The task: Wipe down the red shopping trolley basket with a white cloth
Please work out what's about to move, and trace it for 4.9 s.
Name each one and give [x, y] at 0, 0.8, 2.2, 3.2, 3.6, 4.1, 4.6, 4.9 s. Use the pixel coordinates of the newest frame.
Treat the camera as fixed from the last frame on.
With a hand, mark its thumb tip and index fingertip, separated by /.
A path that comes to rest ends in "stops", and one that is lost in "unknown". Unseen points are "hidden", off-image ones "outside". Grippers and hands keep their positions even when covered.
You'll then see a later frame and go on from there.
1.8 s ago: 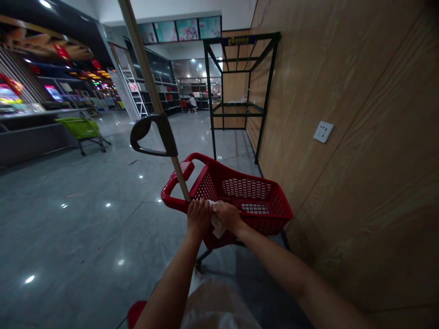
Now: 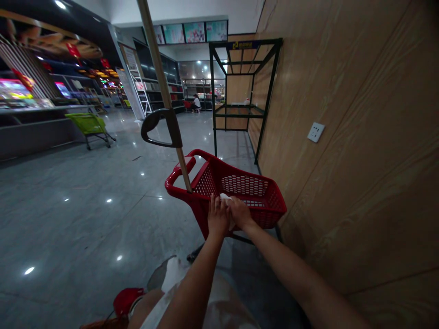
red shopping trolley: [227, 196] [230, 213] [243, 212] [245, 212] stops
white cloth: [227, 205] [268, 246] [269, 247] [250, 248] [279, 244] [262, 250] [245, 252] [270, 245]
left hand: [226, 208]/[224, 200] [253, 249]/[250, 230] [246, 247]/[244, 233] [244, 251]/[246, 235] [244, 251]/[244, 236] [239, 252]/[241, 241] stops
right hand: [229, 205]/[227, 202] [271, 236]/[270, 233] [274, 251]/[262, 240] [253, 256]/[246, 242] [282, 249]/[272, 237] [266, 253]/[257, 242] [246, 256]/[240, 244] [275, 250]/[266, 237]

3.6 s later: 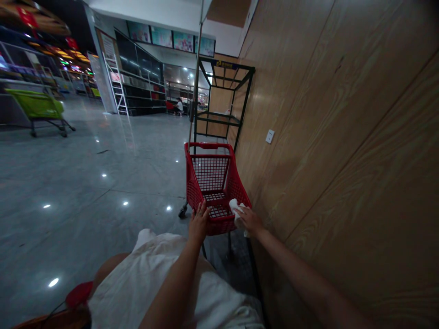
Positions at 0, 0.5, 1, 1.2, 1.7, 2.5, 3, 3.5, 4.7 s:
white cloth: [237, 215] [224, 218] [210, 218] [231, 214] [212, 213] [217, 219] [212, 210] [230, 214] [212, 213]
right hand: [240, 217]/[233, 210] [227, 219]/[221, 212] [210, 220]/[207, 214] [234, 217]/[228, 209] [212, 220]/[209, 212] [216, 219]/[214, 214] [214, 219]/[212, 215] [234, 216]/[232, 213] [217, 222]/[212, 216]

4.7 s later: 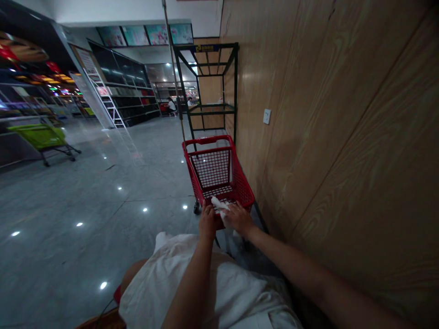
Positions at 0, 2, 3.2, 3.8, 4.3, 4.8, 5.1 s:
white cloth: [220, 207] [217, 193] [225, 195] [227, 190] [213, 203] [208, 207] [223, 203]
left hand: [216, 216]/[218, 211] [213, 210]/[212, 204] [214, 216]/[214, 216] [209, 215]/[211, 215] stops
right hand: [226, 216]/[221, 210] [225, 201]/[220, 197] [228, 198]/[224, 193] [230, 191]/[226, 187] [217, 205]/[213, 202] [213, 210]/[207, 204] [222, 201]/[221, 199]

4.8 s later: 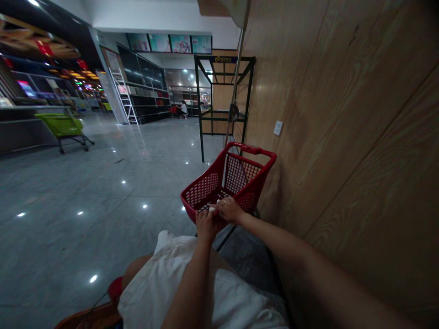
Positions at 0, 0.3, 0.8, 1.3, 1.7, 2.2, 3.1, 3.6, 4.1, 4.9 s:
red shopping trolley: [228, 186] [229, 186] [230, 186] [230, 187] [224, 190] [223, 195] stops
white cloth: [213, 210] [228, 208] [216, 207] [241, 186] [218, 201] [239, 200] [227, 194] [257, 189] [238, 193] [262, 179]
left hand: [213, 219]/[214, 214] [214, 220]/[214, 216] [214, 218]/[214, 214] [209, 214]/[210, 205] [206, 214]/[205, 199] [222, 211]/[221, 196] [224, 214]/[220, 197] [222, 216]/[220, 198] [221, 214]/[219, 199] [212, 207]/[216, 193]
right hand: [218, 213]/[212, 207] [228, 205]/[227, 203] [215, 218]/[210, 212] [242, 192]/[238, 189] [220, 200]/[215, 196] [235, 198]/[235, 194] [229, 199]/[226, 194] [262, 188]/[257, 184] [243, 196]/[238, 193] [271, 183]/[265, 179]

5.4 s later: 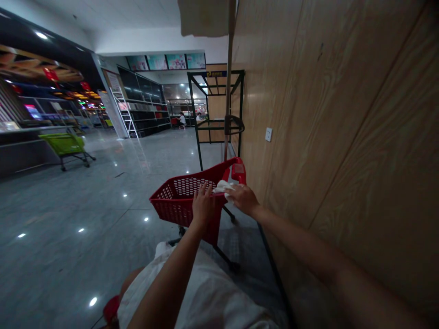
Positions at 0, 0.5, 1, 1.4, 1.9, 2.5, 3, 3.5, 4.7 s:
red shopping trolley: [204, 197] [187, 198] [186, 199] [187, 198] [197, 196] [201, 194] [210, 193] [215, 190] [224, 196]
white cloth: [225, 188] [207, 186] [210, 172] [220, 173] [210, 181] [224, 174] [236, 177] [228, 181] [233, 201]
left hand: [213, 196]/[212, 185] [212, 193]/[201, 185] [213, 196]/[206, 197] [214, 197]/[209, 197] [209, 196]/[207, 197] [210, 198]/[208, 197] [202, 194]/[199, 197] [197, 186]/[194, 178] [210, 200]/[207, 199]
right hand: [227, 196]/[223, 192] [215, 193]/[210, 191] [211, 180]/[207, 177] [223, 174]/[222, 170] [213, 181]/[210, 182] [228, 175]/[224, 176] [235, 178]/[230, 178] [235, 187]/[228, 184] [231, 190]/[228, 193]

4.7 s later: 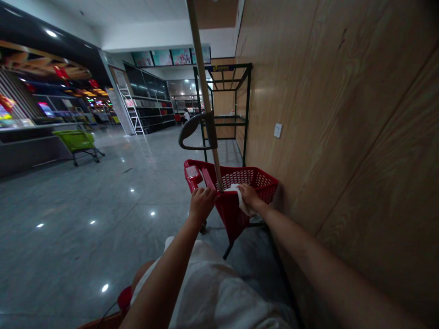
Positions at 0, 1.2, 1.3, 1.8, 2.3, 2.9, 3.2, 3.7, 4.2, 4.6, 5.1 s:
red shopping trolley: [232, 193] [231, 196] [231, 196] [229, 196] [226, 198] [224, 198] [222, 198] [221, 198] [213, 201] [207, 200] [206, 201]
white cloth: [241, 198] [232, 207] [242, 205] [234, 211] [242, 214] [228, 213] [253, 215] [210, 213] [236, 225] [224, 228] [228, 226]
left hand: [219, 197]/[215, 196] [206, 198]/[201, 196] [207, 199]/[203, 195] [225, 203]/[216, 195] [217, 205]/[208, 196] [213, 205]/[205, 195] [213, 205]/[204, 195] [200, 215]/[200, 195] [206, 222]/[205, 204] [204, 221]/[207, 207] [207, 220]/[209, 207]
right hand: [239, 187]/[236, 190] [224, 199]/[225, 197] [232, 198]/[234, 198] [227, 200]/[223, 197] [237, 205]/[238, 202] [224, 202]/[223, 202] [247, 205]/[246, 202] [209, 200]/[209, 199] [231, 213]/[229, 210] [219, 215]/[218, 212] [223, 215]/[221, 210]

